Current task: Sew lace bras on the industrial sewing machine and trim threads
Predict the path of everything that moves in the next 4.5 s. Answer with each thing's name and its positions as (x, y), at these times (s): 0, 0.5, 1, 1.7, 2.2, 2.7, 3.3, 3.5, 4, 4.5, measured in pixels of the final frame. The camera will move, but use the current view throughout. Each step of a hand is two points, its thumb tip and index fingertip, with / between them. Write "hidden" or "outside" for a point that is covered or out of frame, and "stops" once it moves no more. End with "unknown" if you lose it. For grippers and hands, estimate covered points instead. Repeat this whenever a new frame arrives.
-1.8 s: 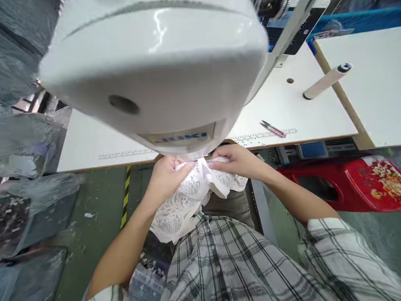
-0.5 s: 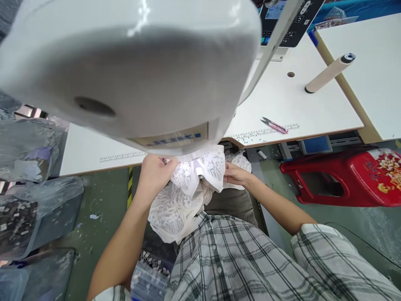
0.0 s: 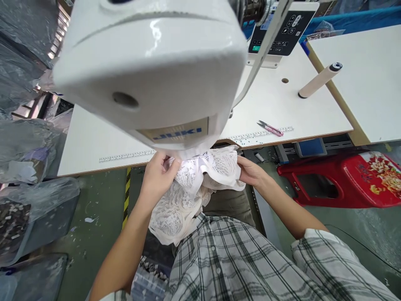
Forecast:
white lace bra: (204, 171) (207, 198) (192, 174) (193, 174) (200, 176) (218, 174) (217, 180) (234, 166) stops
white lace bra: (172, 217) (172, 217) (172, 217) (172, 217) (172, 217) (172, 217) (170, 209) (169, 217) (198, 216) hidden
left hand: (177, 160)/(173, 164) (231, 211)/(222, 193) (186, 159)/(183, 162) (181, 180)/(170, 165) (213, 185)/(203, 175) (202, 180)/(197, 170) (169, 217)/(166, 228) (178, 221)/(175, 235) (202, 192)/(190, 204) (207, 176)/(194, 191)
right hand: (227, 158)/(224, 158) (216, 208)/(212, 213) (196, 159)/(221, 165) (208, 160)/(225, 168) (218, 164)/(231, 173) (254, 160)/(258, 169) (214, 177)/(211, 164) (191, 219)/(191, 208) (219, 218)/(212, 206) (212, 175)/(222, 183)

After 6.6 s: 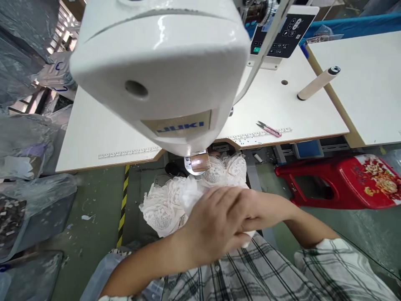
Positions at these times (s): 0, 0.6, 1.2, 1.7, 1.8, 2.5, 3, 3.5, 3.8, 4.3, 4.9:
white lace bra: (197, 199) (200, 174) (198, 169) (198, 167) (196, 167) (202, 168) (206, 196) (191, 170) (190, 169) (190, 172) (199, 172)
left hand: (252, 231)/(243, 201) (188, 159)/(175, 170) (182, 156)/(180, 158) unknown
right hand: (229, 225)/(233, 229) (205, 162)/(213, 164) (203, 156)/(210, 157) (224, 155)/(205, 153) (220, 165)/(205, 162) (236, 154)/(232, 151) (208, 185)/(205, 186) (194, 158)/(221, 159) (195, 159)/(218, 161) (207, 160)/(221, 167) (219, 164)/(228, 172)

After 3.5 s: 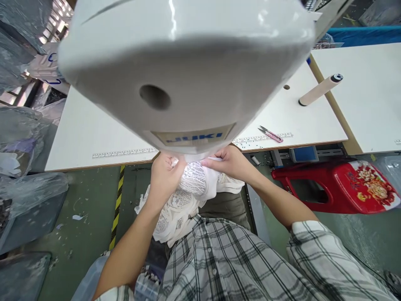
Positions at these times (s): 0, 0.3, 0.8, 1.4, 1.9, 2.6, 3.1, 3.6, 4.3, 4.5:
white lace bra: (197, 181) (197, 179) (195, 181) (202, 178) (222, 180) (237, 170) stops
white lace bra: (170, 222) (170, 222) (170, 222) (170, 222) (170, 222) (186, 225) (216, 217) (206, 184) (200, 179) (202, 180)
left hand: (185, 160)/(176, 169) (184, 161)/(173, 170) (178, 177)/(167, 164) (200, 187)/(193, 174) (198, 196)/(195, 187) (182, 213)/(176, 223) (218, 197)/(210, 211) (191, 166)/(185, 173) (184, 162)/(169, 173) (182, 162)/(170, 169)
right hand: (197, 163)/(224, 164) (197, 164)/(220, 166) (210, 164)/(223, 171) (222, 169)/(229, 177) (246, 171)/(247, 164) (188, 246)/(206, 229) (226, 217)/(219, 188) (205, 165)/(222, 174) (214, 180)/(198, 164) (214, 196)/(204, 192)

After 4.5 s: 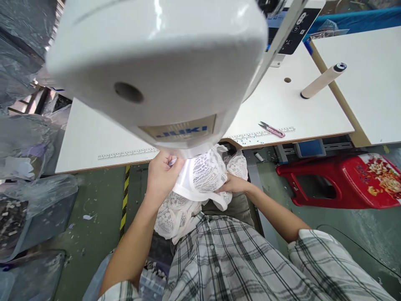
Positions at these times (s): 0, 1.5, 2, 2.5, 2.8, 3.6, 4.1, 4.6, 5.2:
white lace bra: (200, 176) (201, 178) (199, 173) (199, 171) (200, 171) (219, 188) (199, 182) (196, 176) (199, 176)
left hand: (181, 159)/(170, 167) (190, 162)/(174, 173) (183, 158)/(177, 162) (180, 157)/(175, 160) (180, 157)/(177, 159) (213, 194)/(211, 178) (189, 162)/(186, 167) unknown
right hand: (215, 193)/(205, 189) (206, 165)/(215, 168) (203, 159)/(212, 161) (222, 157)/(205, 154) (217, 167)/(208, 165) (232, 174)/(233, 178) (202, 165)/(222, 172) (197, 159)/(222, 162) (208, 159)/(223, 167)

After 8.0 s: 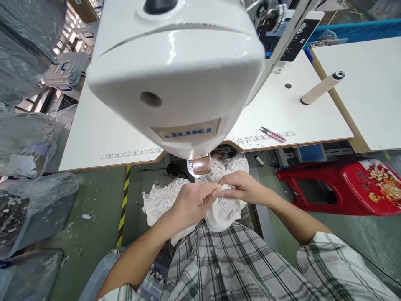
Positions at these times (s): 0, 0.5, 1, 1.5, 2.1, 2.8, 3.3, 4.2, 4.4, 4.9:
white lace bra: (218, 206) (205, 177) (204, 176) (204, 176) (214, 179) (203, 185) (201, 174) (201, 172) (200, 171) (206, 170)
left hand: (219, 188)/(212, 203) (190, 161)/(183, 172) (186, 162)/(180, 168) (184, 160)/(172, 170) (202, 187)/(201, 175) (199, 172)/(191, 179) (187, 159)/(169, 167) (181, 161)/(174, 165) stops
right hand: (217, 198)/(215, 194) (204, 158)/(220, 168) (213, 170)/(205, 163) (223, 185)/(221, 189) (239, 196)/(247, 204) (209, 174)/(216, 179) (204, 162)/(210, 162) (211, 157)/(210, 156) (224, 154)/(204, 155) (223, 163)/(217, 160)

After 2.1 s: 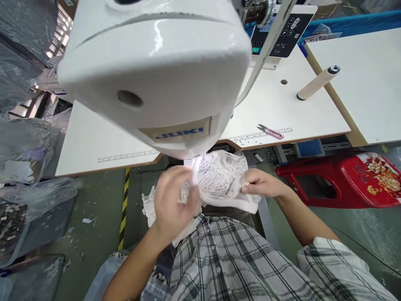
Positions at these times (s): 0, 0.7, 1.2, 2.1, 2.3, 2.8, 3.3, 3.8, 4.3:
white lace bra: (212, 179) (201, 185) (199, 174) (199, 173) (198, 172) (204, 170) (208, 203) (199, 177) (197, 177)
left hand: (200, 188)/(199, 175) (197, 172)/(188, 179) (185, 160)/(166, 168) (178, 162)/(171, 166) (179, 161)/(174, 166) (178, 160)/(173, 168) (214, 191)/(204, 198) (187, 158)/(185, 162) (179, 159)/(178, 164)
right hand: (238, 194)/(246, 202) (207, 174)/(214, 178) (201, 161)/(208, 161) (209, 157)/(208, 155) (222, 153)/(201, 155) (221, 161)/(216, 159) (211, 191)/(202, 195) (199, 158)/(212, 166) (202, 160)/(213, 165)

